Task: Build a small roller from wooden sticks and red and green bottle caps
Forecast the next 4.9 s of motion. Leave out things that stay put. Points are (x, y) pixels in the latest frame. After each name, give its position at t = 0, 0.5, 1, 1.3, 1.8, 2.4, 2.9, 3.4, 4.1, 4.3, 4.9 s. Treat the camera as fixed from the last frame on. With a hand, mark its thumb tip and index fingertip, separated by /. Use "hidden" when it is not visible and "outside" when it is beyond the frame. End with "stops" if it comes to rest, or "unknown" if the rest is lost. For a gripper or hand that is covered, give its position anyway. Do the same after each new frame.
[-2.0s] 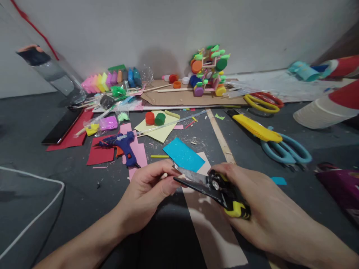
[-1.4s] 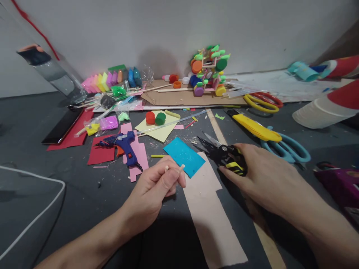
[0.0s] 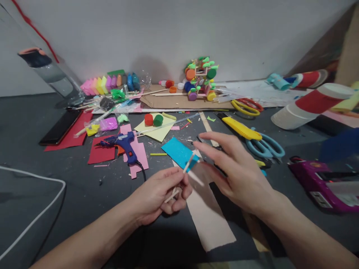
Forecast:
black and yellow snips: (216, 152) (216, 152) (216, 152) (216, 152) (216, 152) (216, 152) (216, 152) (216, 152) (216, 152) (216, 152) (221, 157)
short wooden stick: (172, 196) (171, 199) (172, 194) (181, 168) (187, 175) (197, 195) (197, 189) (203, 194) (193, 180) (191, 177) (187, 173)
long wooden stick: (188, 166) (176, 157) (185, 157) (176, 157) (180, 159) (194, 176) (201, 169) (204, 175) (201, 166) (200, 167) (192, 153)
left hand: (187, 170)/(186, 184) (179, 170)/(188, 169) (191, 172)/(185, 182) (190, 168)/(180, 183) (195, 173)/(185, 189) (204, 191)/(199, 208) (202, 199)/(201, 216) (202, 203)/(201, 216) (198, 187)/(203, 205) (194, 184)/(191, 210) (192, 174)/(196, 194)
right hand: (207, 161)/(194, 152) (174, 201)/(171, 197) unknown

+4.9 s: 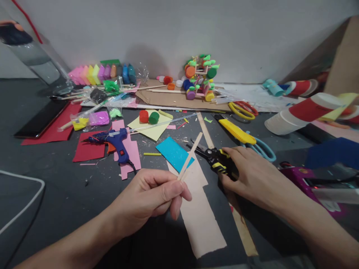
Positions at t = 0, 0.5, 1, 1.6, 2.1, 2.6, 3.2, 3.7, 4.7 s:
black and yellow snips: (217, 159) (216, 179) (208, 181) (209, 181) (217, 171) (214, 177) (207, 179) stops
short wooden stick: (182, 178) (183, 177) (184, 181) (185, 181) (184, 178) (158, 170) (159, 181) (161, 181) (162, 182)
long wooden stick: (190, 157) (190, 157) (192, 160) (192, 160) (200, 155) (195, 154) (191, 157) stops
left hand: (188, 180)/(191, 202) (188, 180)/(189, 206) (189, 182)/(189, 210) (189, 182)/(187, 210) (188, 186)/(187, 197) (180, 170)/(175, 170) (172, 171)/(167, 193) (173, 172)/(171, 189) (176, 174)/(166, 201)
right hand: (224, 172)/(221, 153) (227, 193)/(208, 165) (222, 198)/(198, 172) (221, 195)/(198, 175) (225, 184)/(207, 164) (222, 191)/(202, 168) (216, 197)/(197, 171) (213, 197)/(197, 175) (209, 197)/(196, 173)

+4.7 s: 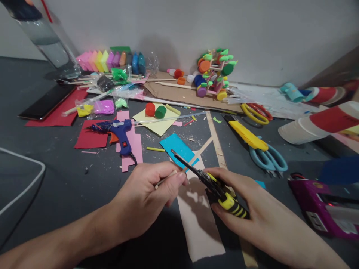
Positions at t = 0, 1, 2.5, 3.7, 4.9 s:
left hand: (180, 173)/(167, 201) (183, 170)/(179, 195) (184, 170)/(188, 189) (187, 172)/(189, 196) (185, 174)/(185, 197)

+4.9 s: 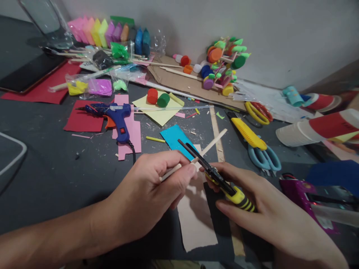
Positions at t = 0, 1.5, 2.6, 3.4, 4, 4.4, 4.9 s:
black and yellow snips: (215, 176) (238, 158) (238, 158) (232, 159) (240, 163) (226, 171) (211, 178)
short wooden stick: (171, 173) (186, 173) hidden hidden (152, 173) (154, 175) hidden
long wooden stick: (205, 151) (204, 158) (185, 157) (185, 159) (179, 158) (183, 161) (186, 167)
wooden stick offcut: hidden hidden (197, 134) (204, 142) stops
blue paper rectangle: (179, 143) (179, 143) (179, 143) (179, 143) (179, 143) (192, 142) (201, 142)
left hand: (192, 166)/(189, 191) (184, 166)/(184, 174) (182, 161)/(180, 174) (187, 158)/(192, 174) (177, 159)/(188, 163) (178, 157)/(190, 169) (180, 164)/(190, 182)
right hand: (214, 194)/(205, 164) (245, 159)/(235, 151) (197, 142)/(198, 142) (233, 171)/(236, 153) (214, 171)/(209, 142) (205, 173)/(205, 162) (203, 182)/(205, 180)

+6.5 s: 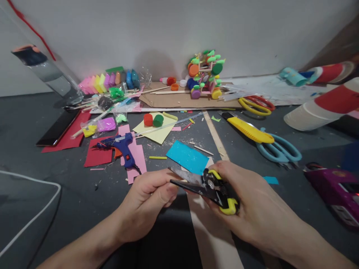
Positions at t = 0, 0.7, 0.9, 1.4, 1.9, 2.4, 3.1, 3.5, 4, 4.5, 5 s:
left hand: (178, 182)/(188, 201) (180, 179)/(188, 191) (180, 180)/(189, 190) (179, 180)/(187, 197) (176, 177)/(182, 183) (176, 180)/(181, 190) (177, 177)/(181, 195) (178, 178)/(181, 199) (177, 178)/(191, 187) (177, 187)/(186, 208) (179, 187)/(186, 209)
right hand: (205, 190)/(213, 188) (201, 191)/(211, 188) (201, 190)/(211, 188) (202, 189)/(218, 191) (201, 187)/(208, 182) (200, 189)/(217, 190) (199, 191)/(211, 189) (200, 191)/(216, 191) (203, 187)/(209, 181) (203, 193)/(214, 193) (205, 193)/(214, 192)

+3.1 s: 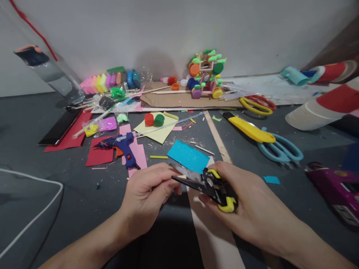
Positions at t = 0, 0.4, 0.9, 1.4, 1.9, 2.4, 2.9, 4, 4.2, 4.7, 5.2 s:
black and yellow snips: (210, 185) (211, 185) (212, 183) (212, 189) (212, 190) (213, 187) (212, 190) (221, 173) (211, 184) stops
long wooden stick: (179, 177) (179, 177) (181, 177) (181, 186) (182, 186) (179, 183) (180, 185) (182, 180) (181, 179) stops
left hand: (179, 176)/(182, 193) (180, 176)/(183, 198) (179, 176)/(192, 186) (179, 185)/(188, 206) (181, 186)/(188, 207) (177, 184)/(189, 202) (177, 184)/(188, 201) (184, 179)/(185, 187) (181, 179)/(180, 185) (181, 181)/(180, 192) (179, 178)/(179, 185)
right hand: (200, 190)/(212, 188) (201, 190)/(217, 190) (204, 186)/(210, 180) (204, 192)/(215, 191) (206, 192)/(215, 191) (205, 189)/(214, 187) (205, 193)/(216, 191) (207, 182)/(215, 171) (202, 192)/(210, 183) (205, 191)/(215, 188) (203, 191)/(212, 188)

